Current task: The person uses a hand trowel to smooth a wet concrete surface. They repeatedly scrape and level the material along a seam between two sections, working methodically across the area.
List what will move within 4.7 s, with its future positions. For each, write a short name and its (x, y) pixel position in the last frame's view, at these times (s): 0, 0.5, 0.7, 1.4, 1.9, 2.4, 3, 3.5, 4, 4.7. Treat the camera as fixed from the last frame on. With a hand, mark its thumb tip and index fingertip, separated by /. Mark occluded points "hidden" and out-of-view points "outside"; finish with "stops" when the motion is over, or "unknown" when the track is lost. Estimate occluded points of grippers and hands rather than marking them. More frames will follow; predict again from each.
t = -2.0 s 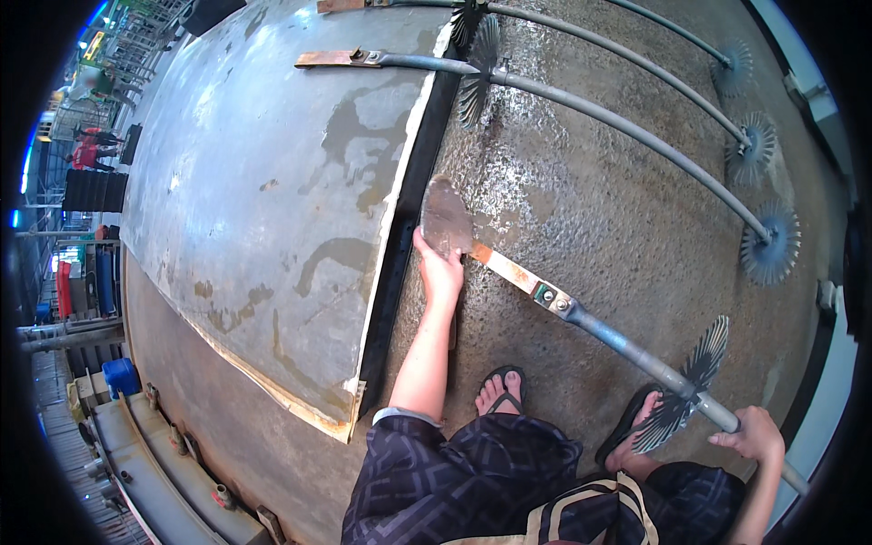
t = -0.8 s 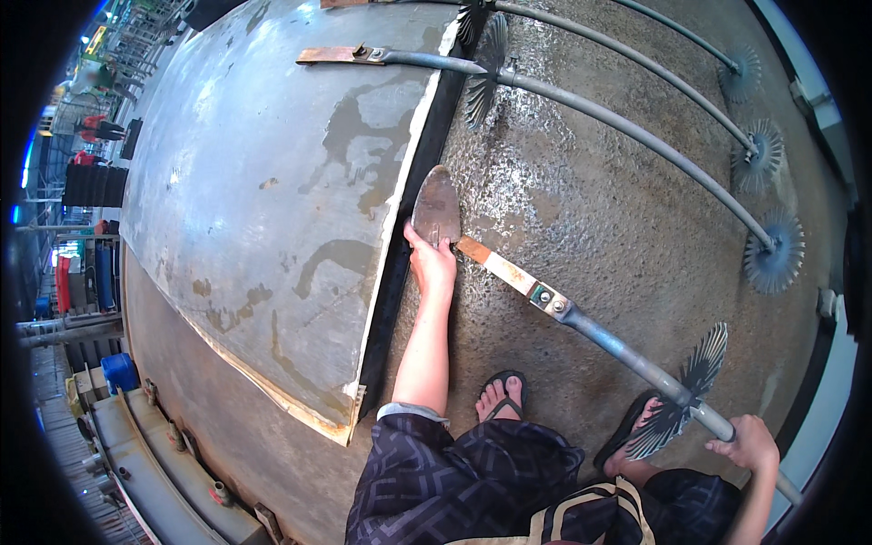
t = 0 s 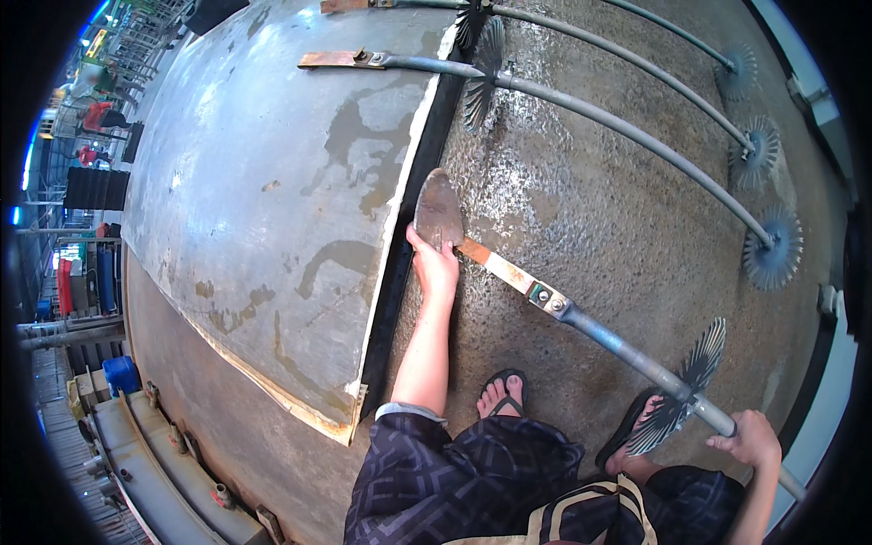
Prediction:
hand trowel with wooden handle: (439, 217) (440, 219) (442, 218) (450, 220) (443, 225) (456, 230) (448, 224) (444, 230) (448, 235) (454, 232)
left hand: (446, 243)/(407, 225) (448, 243)/(409, 224) (448, 242)/(409, 224) (450, 249)/(414, 224) (432, 256)/(410, 219) (433, 254)/(427, 217) (427, 248)/(418, 215) (426, 251)/(418, 218) (424, 260)/(415, 223) (433, 257)/(429, 220)

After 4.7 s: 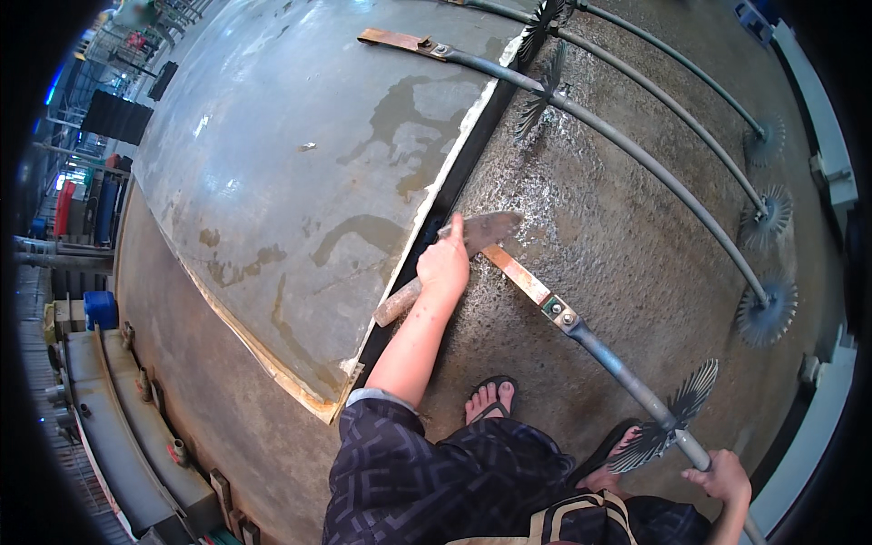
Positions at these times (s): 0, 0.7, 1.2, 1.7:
hand trowel with wooden handle: (480, 233) (462, 237) (482, 252) (454, 254)
metal rod with spoked discs and copper hook: (632, 386) (632, 388) (633, 387) (677, 399)
left hand: (455, 253)/(459, 217) (442, 266)/(427, 225) (453, 275)/(449, 235) (448, 372)/(439, 336)
right hand: (685, 479)/(705, 475) (682, 481)/(704, 475) (685, 478)/(705, 472) (731, 475)/(739, 467)

